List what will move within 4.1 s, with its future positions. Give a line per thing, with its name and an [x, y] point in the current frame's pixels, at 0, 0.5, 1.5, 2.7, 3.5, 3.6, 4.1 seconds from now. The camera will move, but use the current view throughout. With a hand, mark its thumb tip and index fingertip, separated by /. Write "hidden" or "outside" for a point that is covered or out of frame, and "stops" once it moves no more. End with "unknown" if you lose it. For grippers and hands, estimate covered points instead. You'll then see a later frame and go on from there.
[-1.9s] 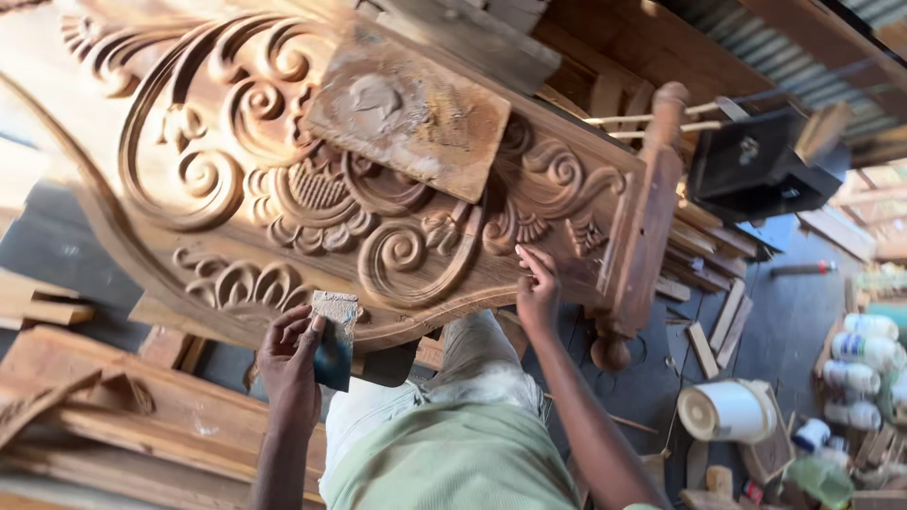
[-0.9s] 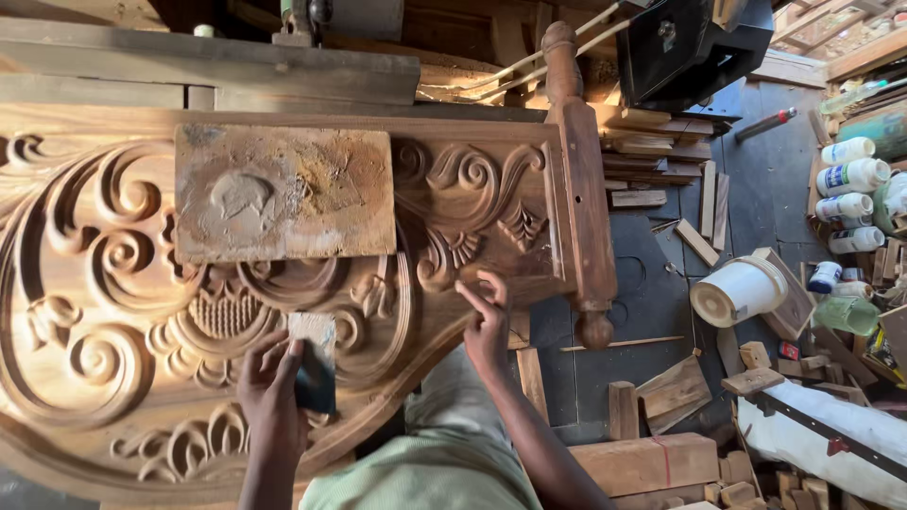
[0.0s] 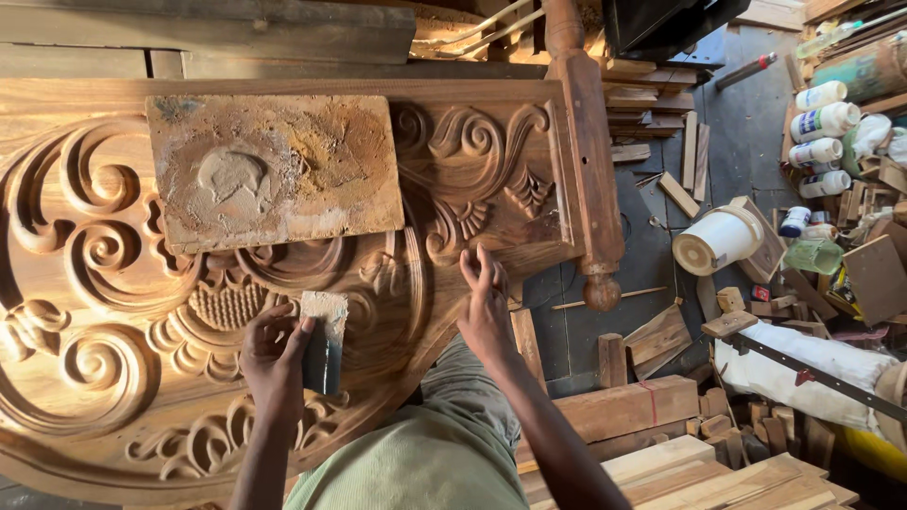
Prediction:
blue metal putty scraper: [322, 343] [318, 351] [335, 343] [499, 266] [484, 305] [484, 305] [489, 299]
left hand: [306, 324]/[289, 310] [300, 330]/[287, 311] [318, 331]/[308, 314] [224, 289]/[196, 295] [203, 279]/[169, 281] stops
right hand: [474, 297]/[480, 250] [489, 286]/[469, 255] [487, 296]/[477, 258] [504, 275]/[496, 255] [475, 307]/[464, 294] [478, 306]/[467, 294] [483, 301]/[472, 290]

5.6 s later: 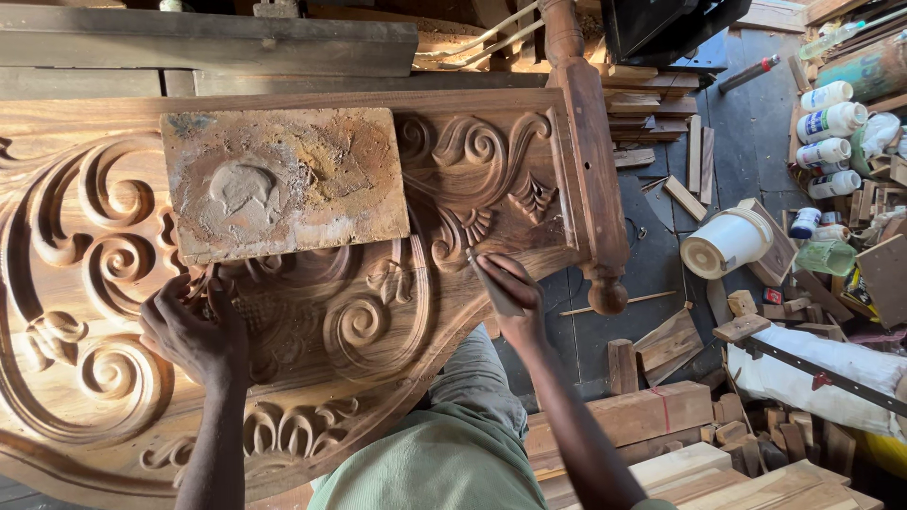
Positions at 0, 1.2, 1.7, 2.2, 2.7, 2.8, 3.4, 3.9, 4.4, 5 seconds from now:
blue metal putty scraper: [493, 285] [481, 301] [478, 306] [470, 300] [467, 307] [468, 307] [480, 311] [485, 304] [492, 287] [479, 243]
right hand: [486, 276]/[483, 260] [473, 293]/[463, 275] [468, 300]/[460, 282] [466, 291]/[452, 268] [469, 291]/[449, 276] [467, 293]/[452, 277] [476, 297]/[461, 284] [471, 293]/[468, 281] [476, 283]/[475, 269] [481, 260]/[482, 258]

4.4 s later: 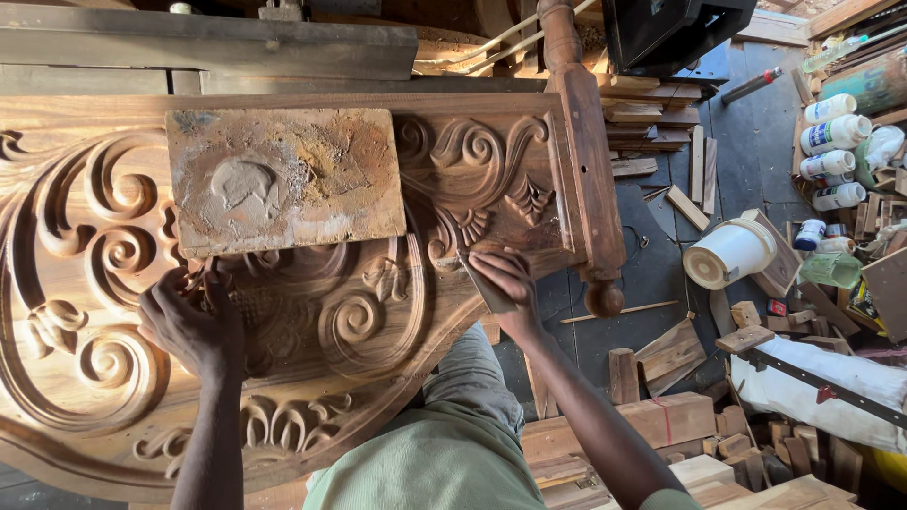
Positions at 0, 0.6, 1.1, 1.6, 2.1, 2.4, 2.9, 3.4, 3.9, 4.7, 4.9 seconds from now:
blue metal putty scraper: [486, 285] [474, 242] [458, 244] [475, 244] [466, 256] [418, 353] [303, 351] [304, 359] [295, 384] stops
left hand: [212, 278]/[179, 280] [212, 276]/[182, 283] [208, 280]/[177, 284] [211, 276]/[181, 282] [209, 281]/[181, 283] [400, 366]/[393, 329] [297, 352]/[301, 340] [300, 358]/[300, 345] [287, 384]/[289, 366] [279, 383]/[277, 373] [280, 381]/[280, 373]
right hand: [470, 281]/[469, 267] [475, 259]/[476, 257] [459, 263]/[468, 268] [467, 264]/[476, 274] [458, 280]/[464, 288] [428, 377]/[414, 363] [475, 301]/[456, 262] [475, 304]/[441, 276] [488, 292]/[451, 284] [480, 301]/[464, 274] [484, 294]/[471, 269]

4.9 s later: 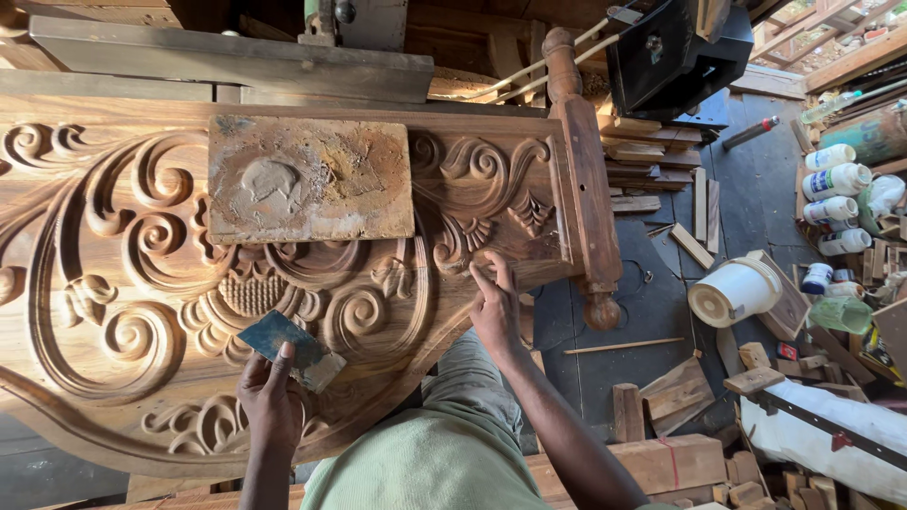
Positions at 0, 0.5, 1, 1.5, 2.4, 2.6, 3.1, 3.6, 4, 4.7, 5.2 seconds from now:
blue metal putty scraper: [292, 350] [292, 350] [293, 355] [291, 354] [288, 354] [333, 349] [368, 356] [252, 381] [261, 371] [268, 378] [264, 381]
left hand: [284, 347]/[284, 340] [283, 348]/[284, 342] [285, 350]/[285, 342] [282, 352]/[283, 338] [281, 359]/[280, 346] [325, 348]/[325, 336] [360, 349]/[359, 344] [251, 368]/[229, 364] [264, 365]/[247, 367] [270, 370]/[255, 372] [265, 378]/[250, 379]
right hand: [481, 287]/[469, 261] [475, 300]/[460, 279] [481, 304]/[456, 268] [476, 297]/[448, 266] [462, 278]/[482, 226] [430, 351]/[417, 328] [430, 401]/[400, 381] [482, 285]/[454, 274] [472, 272]/[440, 268] [458, 271]/[434, 269] [478, 280]/[440, 285]

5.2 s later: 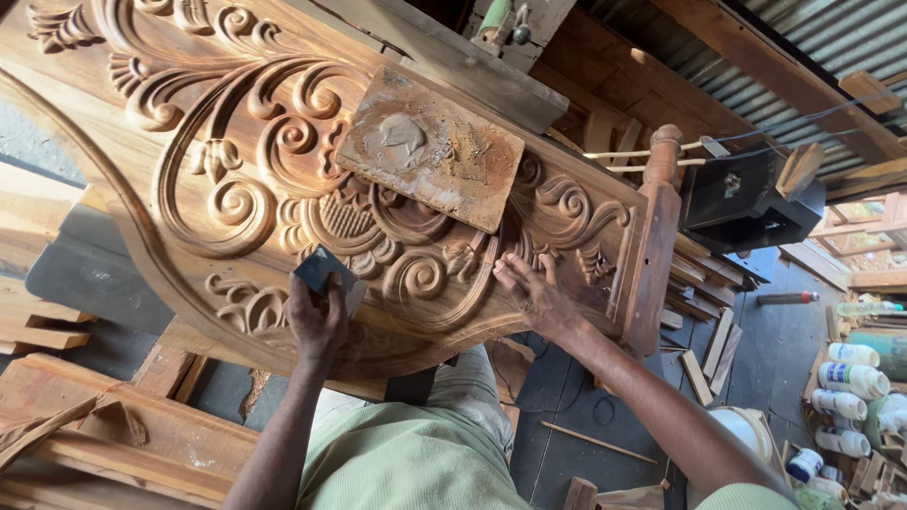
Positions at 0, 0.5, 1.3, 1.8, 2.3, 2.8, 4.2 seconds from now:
blue metal putty scraper: [330, 279] [336, 278] [337, 268] [338, 270] [336, 271] [342, 268] [462, 318]
left hand: [333, 277]/[321, 272] [339, 273]/[329, 265] [340, 265]/[329, 258] [343, 266]/[331, 257] [344, 268]/[331, 259] [344, 269]/[333, 260] [463, 306]/[457, 292]
right hand: [528, 288]/[499, 275] [515, 287]/[527, 250] [516, 299]/[517, 256] [514, 290]/[494, 259] [509, 294]/[495, 263] [516, 286]/[493, 258] [513, 388]/[501, 359]

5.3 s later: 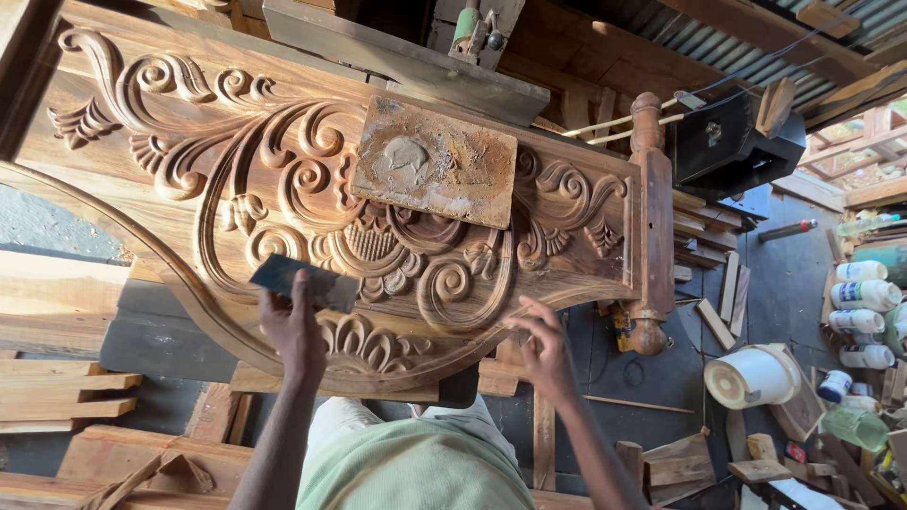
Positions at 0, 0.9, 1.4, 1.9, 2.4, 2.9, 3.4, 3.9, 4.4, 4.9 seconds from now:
blue metal putty scraper: [305, 283] [287, 315] stops
left hand: [302, 277]/[298, 278] [286, 309]/[282, 311] stops
right hand: [525, 342]/[506, 327] [534, 266]/[518, 267] [532, 285]/[513, 260] [537, 285]/[512, 273] [520, 293]/[523, 248] [531, 280]/[542, 243] [531, 296]/[526, 258] [529, 290]/[512, 255] [532, 283]/[513, 272] [527, 282]/[526, 240]

